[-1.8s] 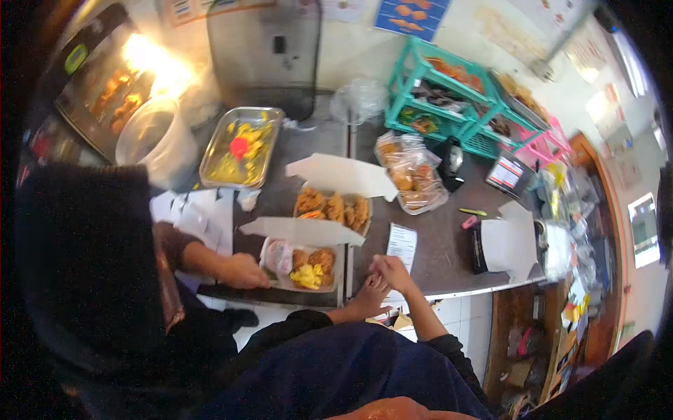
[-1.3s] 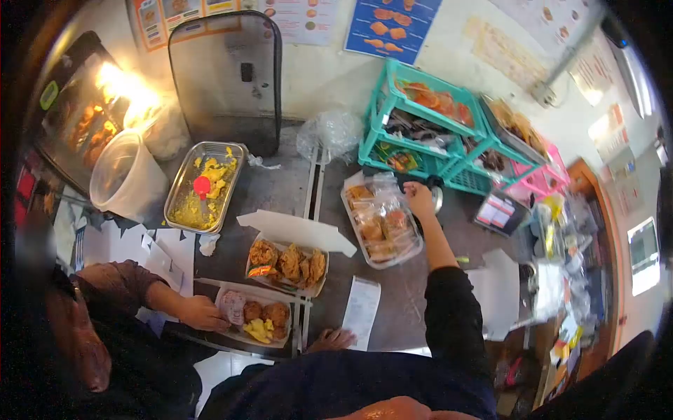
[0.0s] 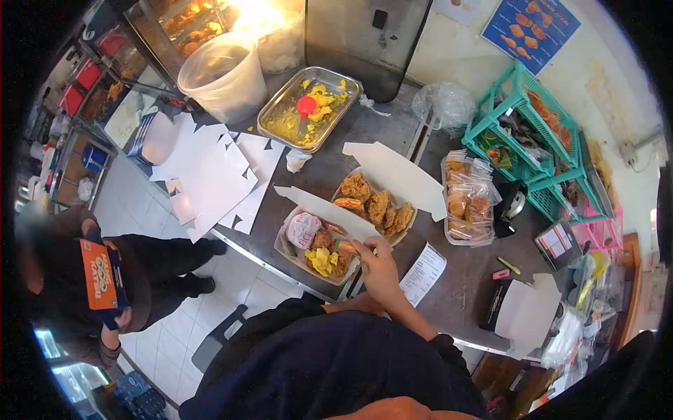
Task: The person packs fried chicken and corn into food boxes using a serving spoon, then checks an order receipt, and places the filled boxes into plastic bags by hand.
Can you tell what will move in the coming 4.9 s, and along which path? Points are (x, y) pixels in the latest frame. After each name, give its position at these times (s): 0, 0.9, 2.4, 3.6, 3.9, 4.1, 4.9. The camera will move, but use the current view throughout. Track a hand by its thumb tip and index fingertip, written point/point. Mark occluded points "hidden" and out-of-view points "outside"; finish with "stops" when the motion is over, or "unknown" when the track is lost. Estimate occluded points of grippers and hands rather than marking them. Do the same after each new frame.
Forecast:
yellow-green pen: (509, 266) (509, 266) (492, 299) (425, 301) (419, 301) (430, 303) (424, 308)
orange and green sauce sachet: (348, 247) hidden (335, 234) stops
left hand: (393, 314)/(408, 296) (386, 298)/(403, 291) (394, 306)/(408, 292) stops
right hand: (364, 261)/(357, 239) (334, 274)/(334, 260) (505, 286)/(506, 280) (420, 284)/(422, 283) (416, 283)/(418, 283) (423, 285)/(425, 284) (419, 291)/(422, 292)

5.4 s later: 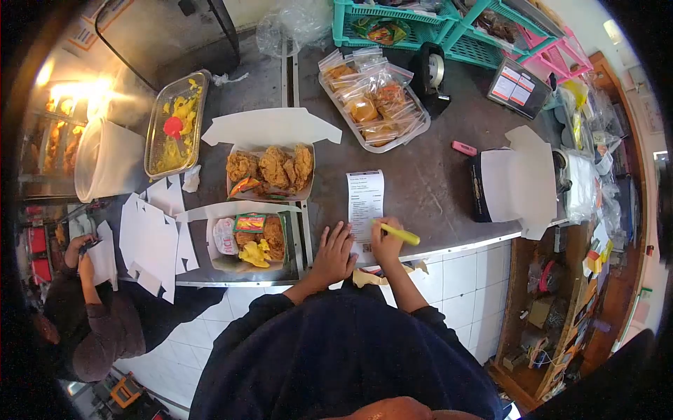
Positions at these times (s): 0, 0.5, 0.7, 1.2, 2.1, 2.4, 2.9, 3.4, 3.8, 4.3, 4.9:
yellow-green pen: (399, 233) (385, 202) (375, 202) (373, 212) stops
left hand: (355, 255)/(351, 238) (355, 258)/(351, 239) (354, 259)/(351, 240) (197, 230)/(190, 215) (202, 233)/(218, 243) (196, 237)/(212, 246) (203, 234)/(212, 245) (205, 236)/(212, 243) (207, 240)/(211, 242) (234, 285)/(225, 239) (238, 287)/(237, 251)
right hand: (372, 226)/(376, 225) (371, 226)/(385, 211) (366, 228)/(385, 210) (260, 270)/(256, 247) (269, 235)/(284, 221) (266, 229)/(282, 224) (269, 225)/(287, 232) (270, 226)/(282, 232) (277, 232)/(282, 219) (272, 284)/(243, 242) (267, 284)/(236, 260)

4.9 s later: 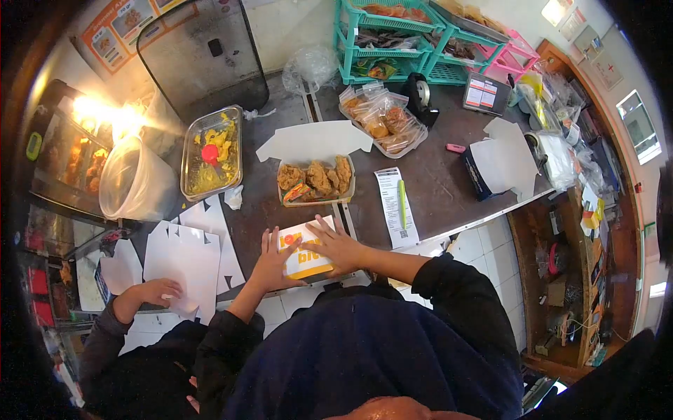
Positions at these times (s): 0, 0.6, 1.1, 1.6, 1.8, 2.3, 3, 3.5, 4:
left hand: (300, 281)/(301, 241) (304, 280)/(302, 247) (300, 277)/(301, 247) (299, 281)/(291, 246) (299, 279)/(292, 247) (299, 278)/(294, 252) (297, 276)/(299, 255) (295, 276)/(297, 262) (295, 278)/(296, 266)
right hand: (329, 272)/(302, 248) (325, 276)/(305, 258) (324, 272)/(304, 248) (315, 278)/(300, 249) (315, 276)/(300, 249) (317, 273)/(302, 248) (316, 271)/(301, 252) (329, 259)/(321, 244) (339, 250)/(334, 244)

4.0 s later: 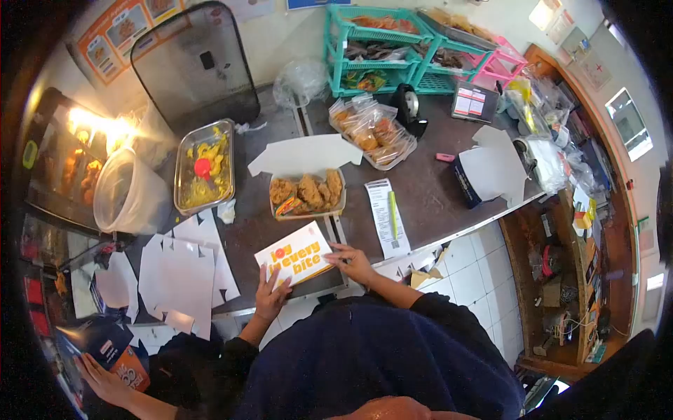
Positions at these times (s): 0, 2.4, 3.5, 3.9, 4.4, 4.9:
takeaway box with rice, egg and chicken: (296, 257) (293, 256) (294, 253) (295, 252) (292, 255) (341, 247)
left hand: (289, 290)/(290, 279) (308, 278)/(309, 266) (307, 278)/(309, 267) (308, 278)/(309, 267) (305, 280)/(297, 264) (273, 227)/(262, 218)
right hand: (332, 262)/(327, 256) (423, 173)/(414, 168) (314, 269)/(319, 271) (313, 271)/(323, 270) (312, 275)/(289, 253) (357, 267)/(327, 230)

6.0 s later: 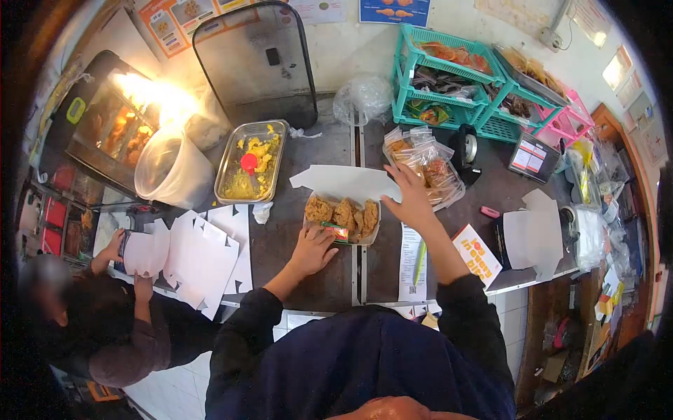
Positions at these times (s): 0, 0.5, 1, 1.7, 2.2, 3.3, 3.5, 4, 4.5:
takeaway box of fried chicken: (342, 217) (343, 218) (333, 223) (329, 223) (333, 224) (332, 224) (332, 223) (312, 246) (294, 259)
orange and green sauce sachet: (336, 232) (325, 240) (315, 246) stops
left hand: (335, 248)/(334, 237) (319, 198)/(308, 186) (285, 199)/(289, 193) (275, 212)/(266, 205) (319, 223)/(300, 210) (252, 214)/(263, 211) (297, 234)/(296, 230) (275, 261)/(277, 256) (212, 304)/(215, 294)
right hand: (385, 199)/(393, 168) (349, 242)/(353, 225) (349, 215)/(344, 201) (333, 231)/(332, 217) (340, 227)/(359, 205) (386, 183)/(382, 190) (390, 190)/(384, 194) (353, 212)/(354, 202) (281, 266)/(283, 259)

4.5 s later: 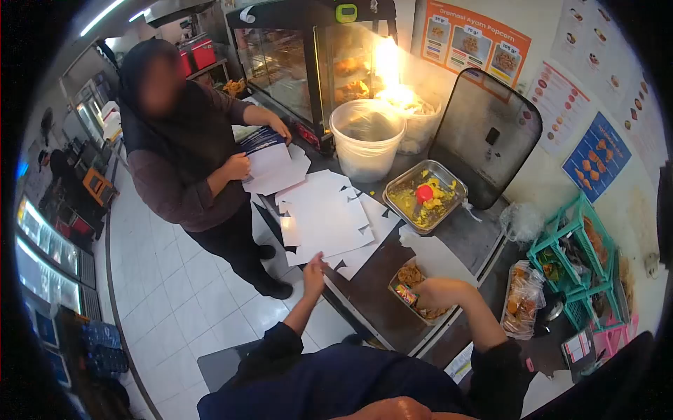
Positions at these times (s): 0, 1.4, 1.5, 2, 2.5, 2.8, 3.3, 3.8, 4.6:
left hand: (316, 259)/(322, 253) (363, 320)/(355, 310) (352, 317)/(347, 308) (270, 343)/(267, 338) (274, 323)/(274, 320) (302, 316)/(305, 312) (372, 382)/(375, 378) (419, 398)/(421, 395) (464, 391)/(464, 389)
right hand: (427, 289)/(429, 285) (395, 341)/(420, 313) (401, 336)/(425, 315) (376, 339)/(374, 330) (383, 335)/(397, 315) (393, 357)/(394, 343) outside outside outside

